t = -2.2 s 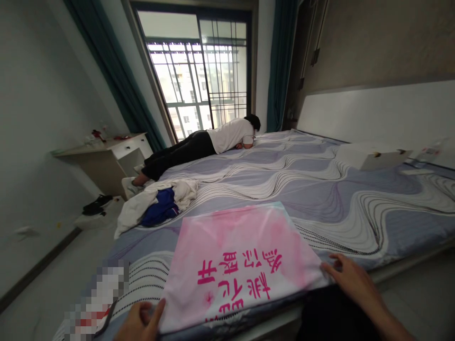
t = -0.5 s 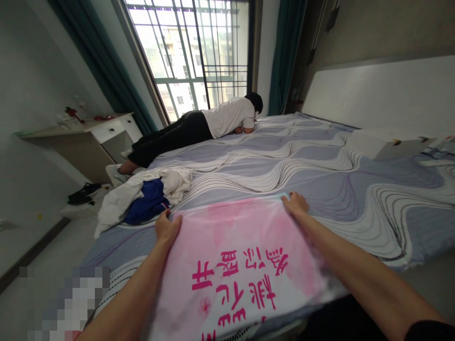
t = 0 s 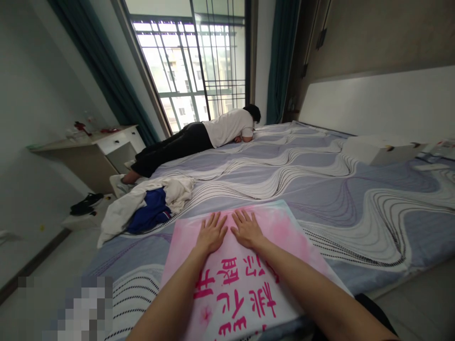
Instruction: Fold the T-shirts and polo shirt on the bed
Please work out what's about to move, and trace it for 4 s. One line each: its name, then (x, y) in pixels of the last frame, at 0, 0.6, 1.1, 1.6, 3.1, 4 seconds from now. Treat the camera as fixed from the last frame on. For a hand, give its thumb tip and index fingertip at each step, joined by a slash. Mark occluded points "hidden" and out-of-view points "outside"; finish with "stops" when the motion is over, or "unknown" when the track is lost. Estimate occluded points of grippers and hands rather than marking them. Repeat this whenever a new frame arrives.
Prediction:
left hand: (225, 227)/(225, 216) (203, 236)/(199, 223) (199, 299)/(196, 272) (212, 314)/(214, 289) (148, 336)/(146, 333) outside
right hand: (232, 227)/(233, 214) (257, 225)/(261, 212) (283, 270)/(285, 247) (273, 285)/(275, 259) (336, 284)/(338, 285) (339, 283)/(337, 282)

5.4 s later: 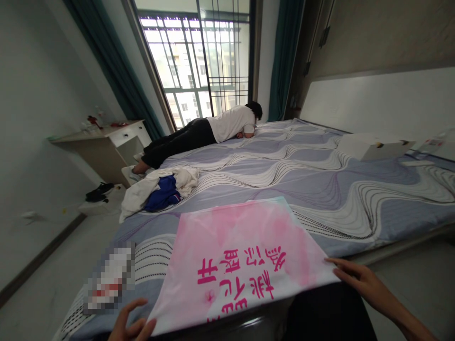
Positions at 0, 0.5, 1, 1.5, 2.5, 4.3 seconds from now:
pink and white printed T-shirt: (238, 256) (239, 255) (238, 256) (240, 242) (237, 238) (239, 236)
right hand: (335, 272)/(326, 264) (337, 274)/(332, 270) (335, 242)/(331, 242) (290, 210)/(289, 213) (236, 229)/(236, 216) (258, 259)/(241, 274)

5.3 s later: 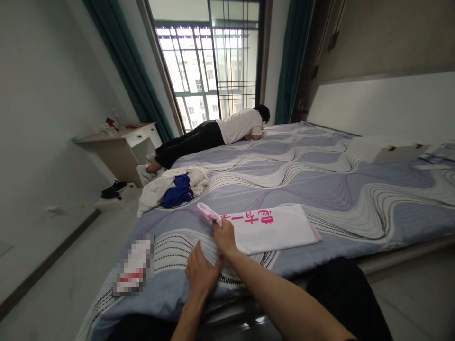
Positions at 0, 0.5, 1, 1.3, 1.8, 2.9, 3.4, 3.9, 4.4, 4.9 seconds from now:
pink and white printed T-shirt: (259, 227) (278, 226) (248, 236) (244, 237) (252, 237) (253, 232) (253, 231) (254, 233) (248, 238) (248, 237)
left hand: (215, 255)/(199, 242) (251, 248)/(251, 224) (217, 255)/(219, 233) (213, 262)/(216, 238) (221, 260)/(222, 238) (249, 234)/(250, 221) (243, 239)/(243, 224) (248, 251)/(248, 234) (225, 228)/(219, 221) (239, 230)/(236, 216)
right hand: (215, 220)/(211, 224) (299, 220)/(298, 218) unknown

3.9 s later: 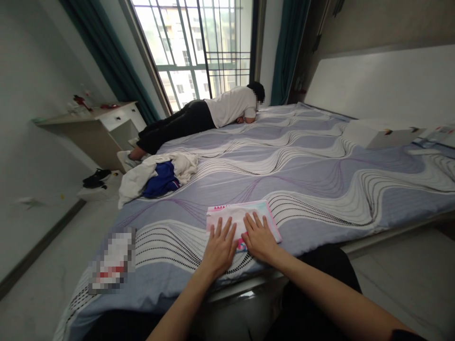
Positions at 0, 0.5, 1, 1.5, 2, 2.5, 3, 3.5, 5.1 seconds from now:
pink and white printed T-shirt: (242, 224) (235, 229) (235, 227) (235, 227) (239, 227) (254, 223) (241, 233) (241, 235) (336, 185)
left hand: (235, 243)/(235, 226) (211, 221)/(205, 213) (227, 221)/(224, 207) (208, 221)/(204, 211) (213, 235)/(209, 237) (225, 208)/(229, 201) (218, 216)/(210, 206) (224, 225)/(208, 221) (304, 154)/(294, 156)
right hand: (242, 234)/(242, 218) (249, 215)/(252, 202) (234, 222)/(235, 207) (260, 210)/(262, 199) (260, 225)/(266, 226) (273, 225)/(273, 227) (261, 243)/(259, 243) (241, 202)/(249, 194) (326, 161)/(329, 160)

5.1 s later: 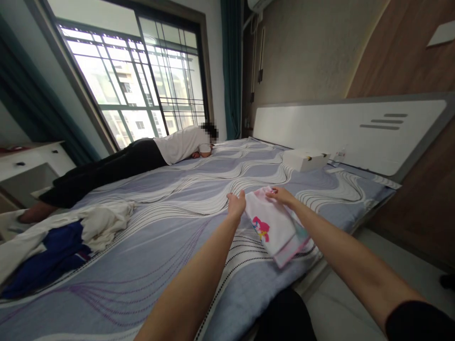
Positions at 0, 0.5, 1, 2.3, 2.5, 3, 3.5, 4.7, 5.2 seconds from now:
plain cream-white shirt: (21, 251) (21, 251) (21, 251) (21, 251) (21, 251) (21, 251) (21, 251) (21, 251) outside
left hand: (242, 194)/(236, 196) (259, 242)/(253, 227) (261, 246)/(257, 230) (265, 250)/(264, 233) (265, 251)/(264, 234) (266, 251)/(264, 236) (265, 253)/(264, 236) (106, 291)/(109, 273) (34, 251)/(31, 255)
right hand: (265, 197)/(269, 194) (270, 209)/(276, 212) (262, 205)/(265, 204) (251, 211)/(252, 204) (260, 213)/(264, 206) (251, 209)/(256, 201) (224, 225)/(225, 214) (142, 312)/(145, 285) (137, 312)/(143, 282)

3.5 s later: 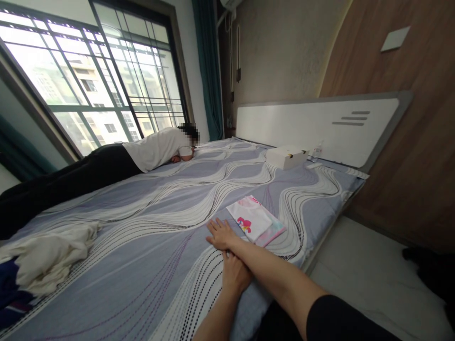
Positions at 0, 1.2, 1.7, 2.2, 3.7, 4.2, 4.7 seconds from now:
left hand: (255, 261)/(253, 242) outside/(61, 324) outside unknown
right hand: (209, 235)/(210, 222) outside/(113, 330) outside/(109, 327) outside/(111, 329) (178, 295)/(173, 299) (210, 293)/(205, 283) outside

